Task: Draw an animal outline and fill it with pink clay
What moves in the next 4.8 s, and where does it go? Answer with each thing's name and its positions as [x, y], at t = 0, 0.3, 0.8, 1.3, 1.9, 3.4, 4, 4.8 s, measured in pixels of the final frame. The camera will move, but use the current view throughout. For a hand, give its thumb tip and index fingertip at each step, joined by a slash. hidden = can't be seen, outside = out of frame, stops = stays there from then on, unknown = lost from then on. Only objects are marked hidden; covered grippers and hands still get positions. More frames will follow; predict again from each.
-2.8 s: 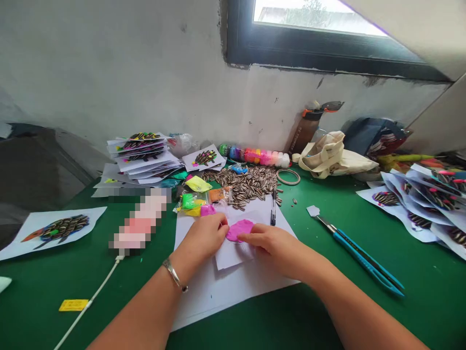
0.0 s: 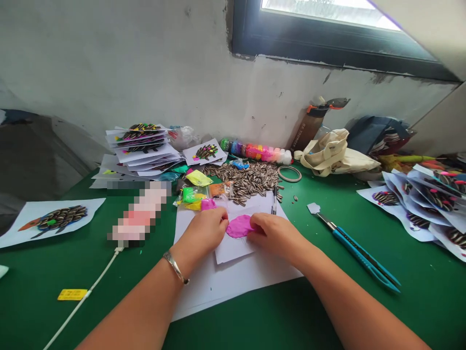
right hand: [255, 234]/[256, 233] [255, 229]/[258, 231] [258, 229]/[262, 230] [265, 229]/[257, 238] [271, 235]/[257, 241] [272, 231]/[251, 227] [272, 226]/[251, 217] [271, 227]/[252, 221]

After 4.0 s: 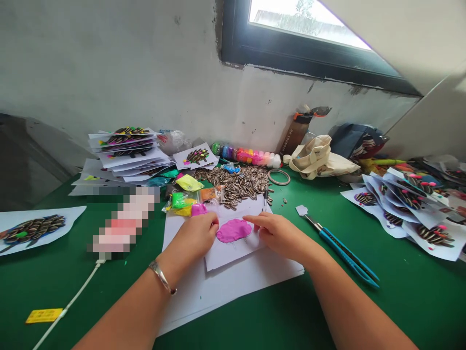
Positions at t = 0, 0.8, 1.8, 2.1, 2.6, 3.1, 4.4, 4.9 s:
right hand: [262, 230]/[242, 221] [262, 231]/[243, 225] [260, 227]/[242, 220] [259, 229]/[244, 229] [260, 230]/[244, 228] [259, 229]/[245, 228] [252, 228]/[238, 222] [254, 226]/[239, 219]

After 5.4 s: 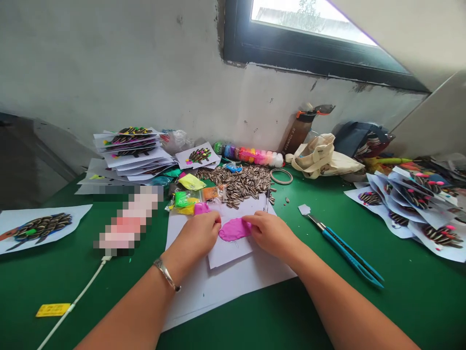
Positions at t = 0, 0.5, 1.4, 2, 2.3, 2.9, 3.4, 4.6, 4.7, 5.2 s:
right hand: [256, 226]/[241, 221] [251, 233]/[239, 230] [252, 229]/[236, 218] [252, 230]/[238, 221] [251, 229]/[237, 221] [253, 228]/[238, 215] [254, 227]/[241, 218] [254, 226]/[240, 218] [255, 225]/[239, 213] [249, 233]/[235, 225]

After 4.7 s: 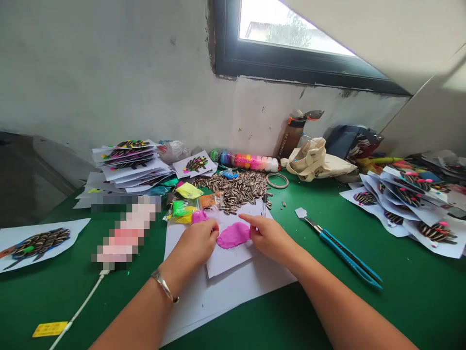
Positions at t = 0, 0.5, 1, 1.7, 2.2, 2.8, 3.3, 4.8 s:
right hand: [253, 231]/[237, 219] [248, 239]/[233, 231] [246, 236]/[231, 230] [248, 235]/[231, 225] [256, 228]/[241, 217] [257, 234]/[246, 234] [249, 235]/[234, 225] [229, 243]/[226, 230]

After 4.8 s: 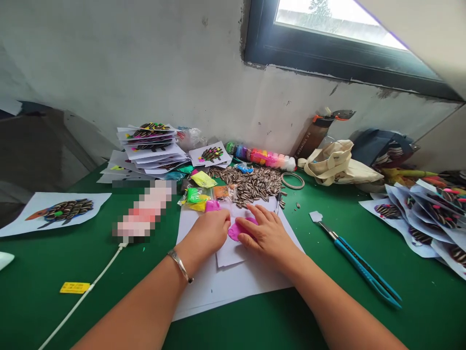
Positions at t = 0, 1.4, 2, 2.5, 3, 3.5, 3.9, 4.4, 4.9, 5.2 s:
right hand: [240, 235]/[237, 221] [236, 239]/[234, 227] [239, 235]/[236, 222] [236, 241]/[234, 229] [236, 242]/[234, 229] [235, 242]/[232, 229] [236, 242]/[233, 230] [236, 241]/[231, 228] [233, 246]/[228, 231] [234, 249]/[228, 231]

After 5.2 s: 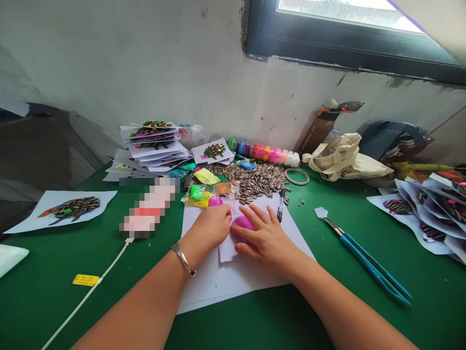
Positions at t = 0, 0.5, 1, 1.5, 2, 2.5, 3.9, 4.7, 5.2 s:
right hand: [236, 244]/[231, 227] [248, 261]/[239, 233] [254, 261]/[244, 234] [259, 255]/[250, 236] [258, 252]/[248, 234] [263, 253]/[250, 238] [254, 258]/[241, 239] [251, 259]/[239, 240] [246, 260]/[235, 232]

